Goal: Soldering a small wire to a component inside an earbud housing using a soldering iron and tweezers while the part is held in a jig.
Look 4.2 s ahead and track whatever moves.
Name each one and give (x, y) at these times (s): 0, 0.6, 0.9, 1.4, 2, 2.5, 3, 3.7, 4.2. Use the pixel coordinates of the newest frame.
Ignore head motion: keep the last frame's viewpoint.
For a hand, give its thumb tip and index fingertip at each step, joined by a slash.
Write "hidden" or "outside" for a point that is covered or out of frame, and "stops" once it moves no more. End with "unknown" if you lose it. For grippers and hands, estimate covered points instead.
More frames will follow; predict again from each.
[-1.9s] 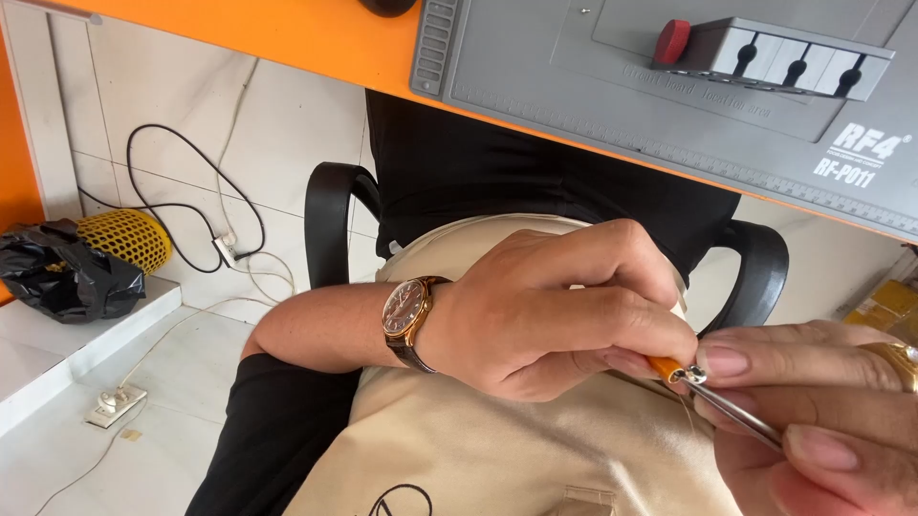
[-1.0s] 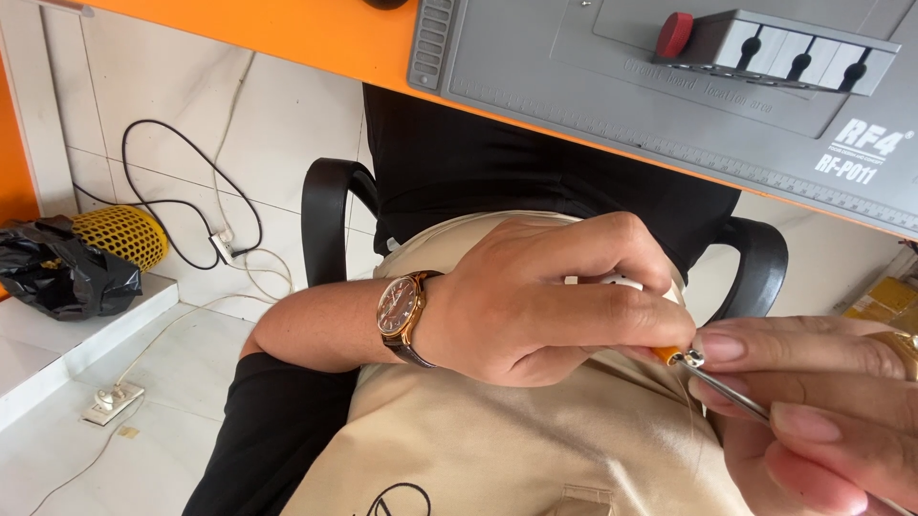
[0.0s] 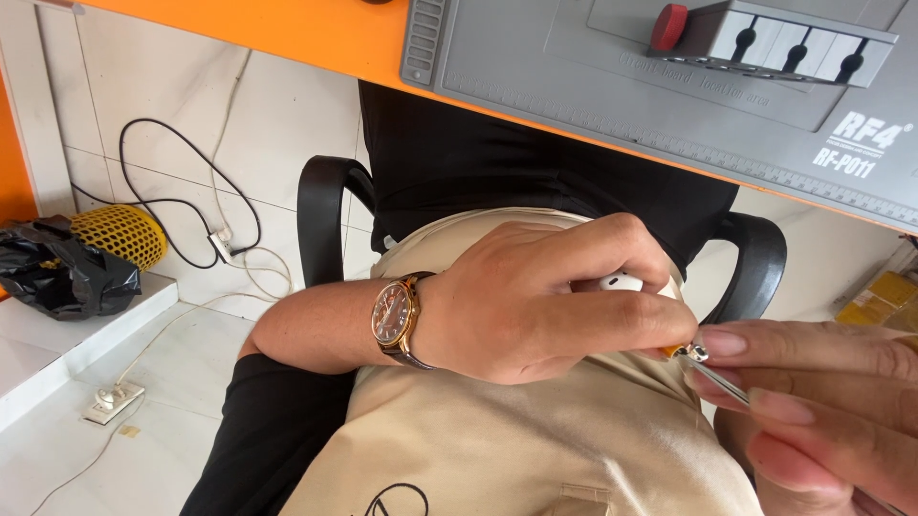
white earbud with orange-taped stem: (671, 350) (677, 361) (677, 346) (673, 356) (667, 371) (630, 443) (625, 444) (636, 433) (653, 389)
metal tweezers: (736, 393) (775, 421) (766, 413) (746, 408) (725, 414) (680, 493) (676, 497) (690, 481) (700, 428)
left hand: (655, 314)/(672, 332) (667, 355)/(683, 351) (639, 351)/(686, 355) (651, 347)/(683, 349) (665, 328)/(670, 352) (658, 386)/(687, 412) (654, 389)/(671, 411) (654, 388)/(667, 399) (660, 336)/(670, 363)
right hand: (774, 467)/(766, 411) (731, 406)/(805, 447) (747, 426)/(802, 431) (768, 446)/(782, 429) (750, 497)/(772, 436) (698, 481)/(666, 440) (680, 491)/(647, 444) (688, 484)/(656, 443) (740, 456)/(681, 391)

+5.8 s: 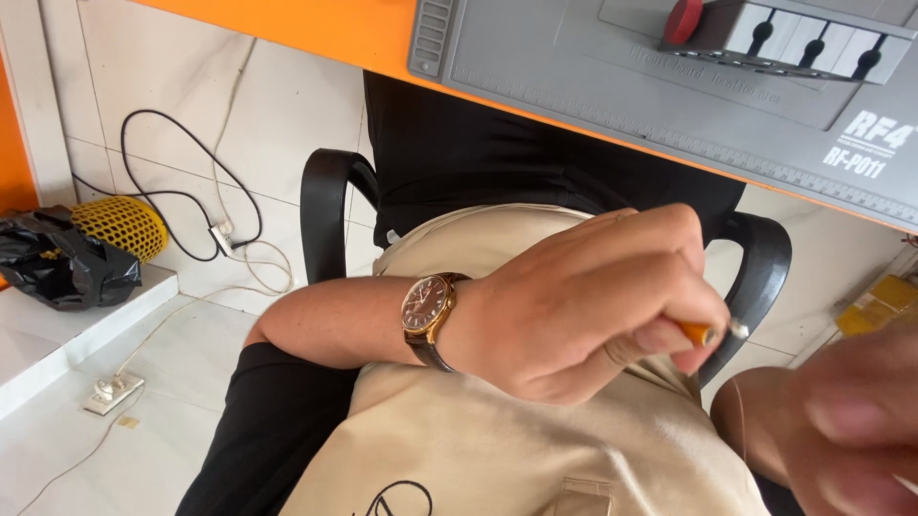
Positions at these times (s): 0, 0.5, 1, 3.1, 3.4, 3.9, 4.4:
white earbud with orange-taped stem: (694, 333) (707, 329) (717, 324) (725, 373) (709, 369) (696, 385) (697, 392)
metal tweezers: hidden (862, 425) (823, 426) (809, 432) (788, 427) (759, 433) (757, 433)
left hand: (686, 324)/(703, 341) (671, 328)/(701, 370) (681, 315)/(701, 378) (714, 338)/(763, 365) (708, 333)/(734, 353) (677, 328)/(694, 362) (679, 334)/(688, 366)
right hand: (861, 464)/(874, 458) outside/(786, 395) (903, 443)/(775, 369) (887, 431)/(789, 384) (845, 468)/(797, 459) (828, 512)/(728, 431) outside/(764, 435)

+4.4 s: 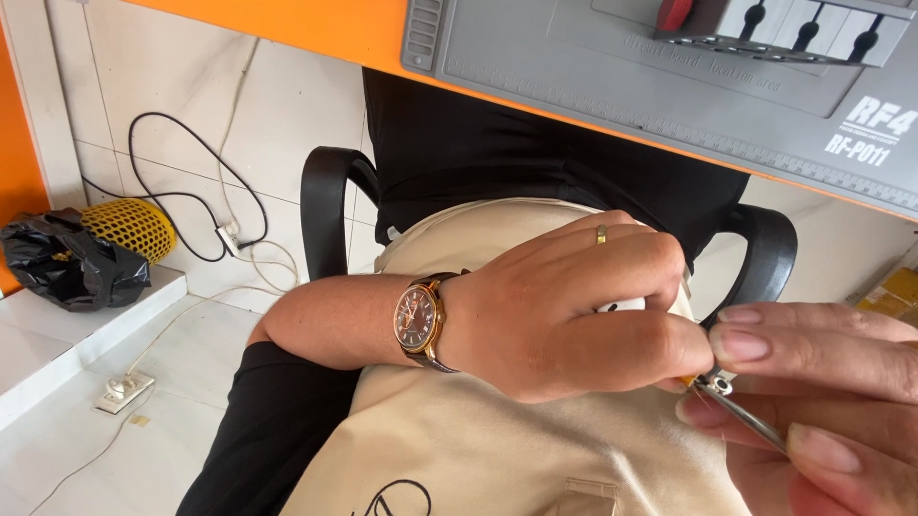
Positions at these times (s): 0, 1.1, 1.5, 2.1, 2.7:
white earbud with orange-taped stem: (690, 380) (698, 380) (697, 335) (710, 329) (707, 332)
metal tweezers: (755, 423) (865, 468) hidden hidden hidden
left hand: (671, 322)/(682, 354) (681, 300)/(705, 347) (679, 332)/(703, 331) (698, 332)/(712, 321) (697, 326)/(713, 325)
right hand: (817, 515)/(762, 424) (786, 467)/(775, 424) (743, 358)/(741, 322) (735, 342)/(781, 341) (772, 314)/(792, 305)

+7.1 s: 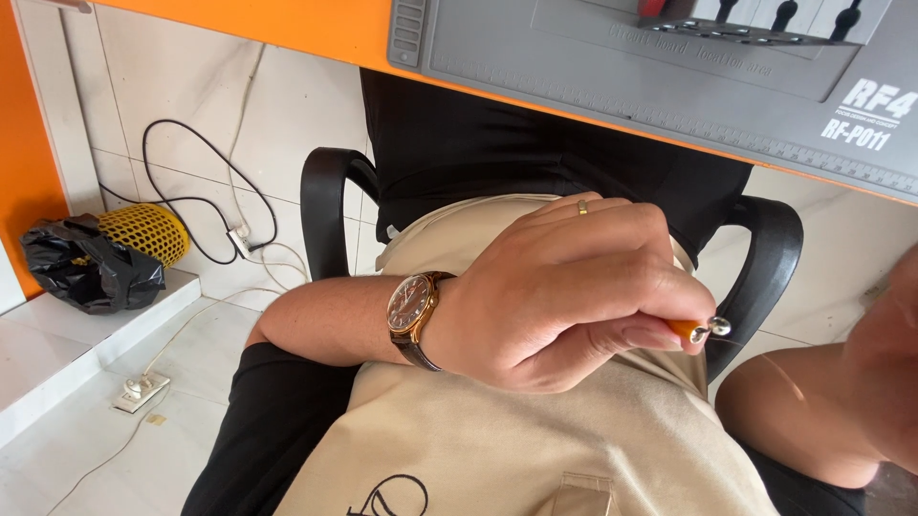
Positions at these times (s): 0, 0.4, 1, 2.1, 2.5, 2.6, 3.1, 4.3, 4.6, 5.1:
white earbud with orange-taped stem: (684, 330) (685, 327) (690, 361) (688, 356) (688, 355) (685, 352) (689, 338) (696, 355) (693, 359) (692, 362)
metal tweezers: hidden (891, 282) (811, 396) (787, 412) (784, 412) (777, 408) (768, 399) (788, 415) (787, 418) (784, 422)
left hand: (671, 323)/(691, 326) (679, 326)/(693, 327) (677, 287)/(710, 340) (670, 283)/(708, 339) (666, 280)/(706, 336) (668, 284)/(702, 336) (665, 292)/(692, 325) (696, 310)/(705, 336) (697, 317)/(707, 339) (694, 320)/(708, 341)
right hand: (708, 282)/(673, 266) outside/(889, 375) outside/(877, 405) (831, 499)/(788, 403) (839, 506)/(757, 400) outside/(770, 406) (749, 437)/(843, 450) (818, 472)/(855, 452) (807, 432)/(838, 442) (819, 476)/(821, 447)

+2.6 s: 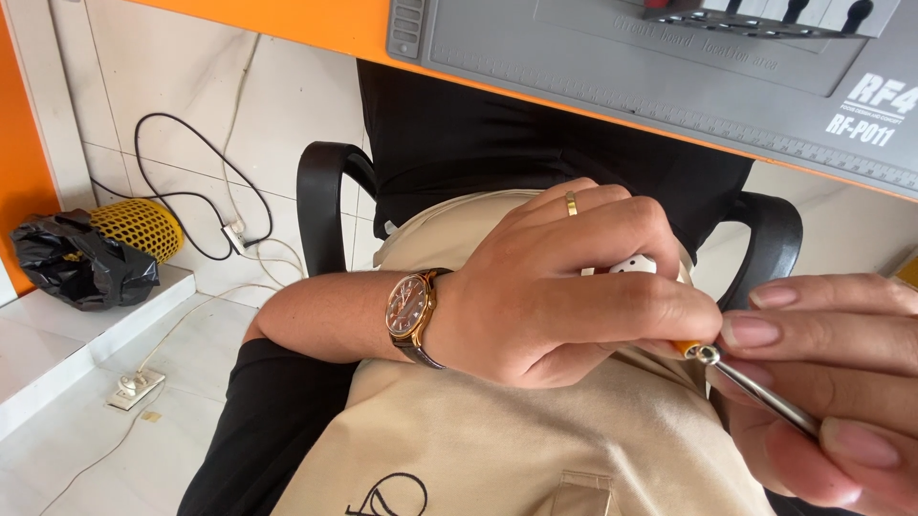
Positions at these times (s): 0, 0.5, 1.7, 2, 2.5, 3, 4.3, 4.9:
white earbud with orange-taped stem: (686, 347) (689, 333) (697, 350) (693, 355) (692, 357) (688, 350) (689, 408) (690, 400)
metal tweezers: (776, 403) (767, 394) (788, 409) (786, 412) (783, 416) (758, 412) (770, 473) (777, 459)
left hand: (668, 278)/(702, 331) (665, 287)/(693, 319) (696, 305)/(706, 331) (698, 312)/(708, 333) (695, 315)/(708, 336) (690, 303)/(698, 335) (685, 318)/(701, 376) (676, 303)/(702, 367)
right hand: outside/(769, 400) (748, 432)/(844, 445) (817, 466)/(854, 446) (806, 426)/(837, 436) (818, 470)/(819, 441) (803, 450)/(743, 348) (742, 478)/(729, 405) (818, 478)/(737, 390)

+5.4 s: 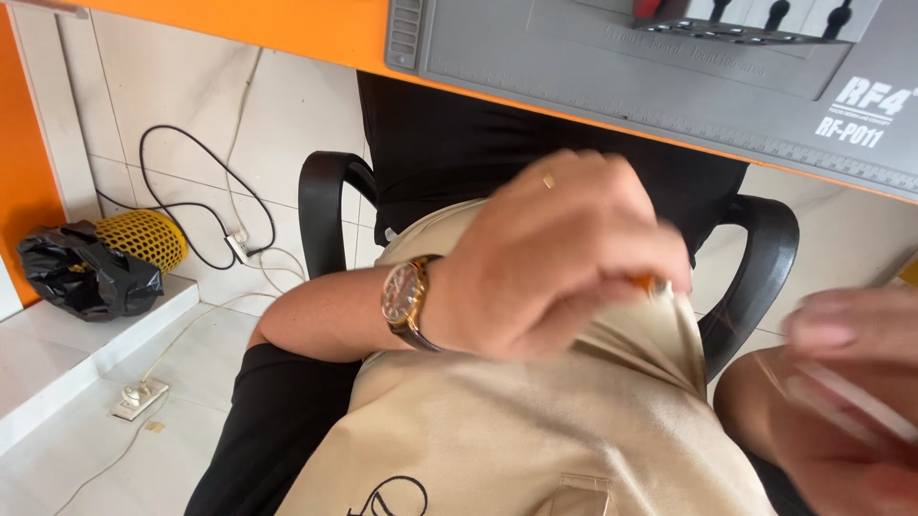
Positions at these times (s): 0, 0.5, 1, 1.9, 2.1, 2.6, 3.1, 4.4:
white earbud with orange-taped stem: (647, 282) (821, 67) (873, 41) (832, 41) (848, 37) (859, 41) (855, 32) (776, 39)
metal tweezers: (858, 409) (898, 242) outside (916, 50) (900, 35) outside outside outside
gray slotted jig with red knob: (760, 17) (760, 17) outside (662, 15) (674, 12) (698, 6) (723, 23) (716, 19)
left hand: (637, 282)/(681, 282) (810, 84)/(819, 40) (863, 51)/(880, 13) (820, 19)/outside (823, 22)/outside (857, 15)/(889, 8) outside/(889, 3) (797, 39)/(775, 26)
right hand: (917, 509)/(806, 347) outside (840, 17)/(902, 88) (810, 10)/(837, 18) outside/(843, 40) outside (790, 54)/(843, 62) (853, 14)/outside

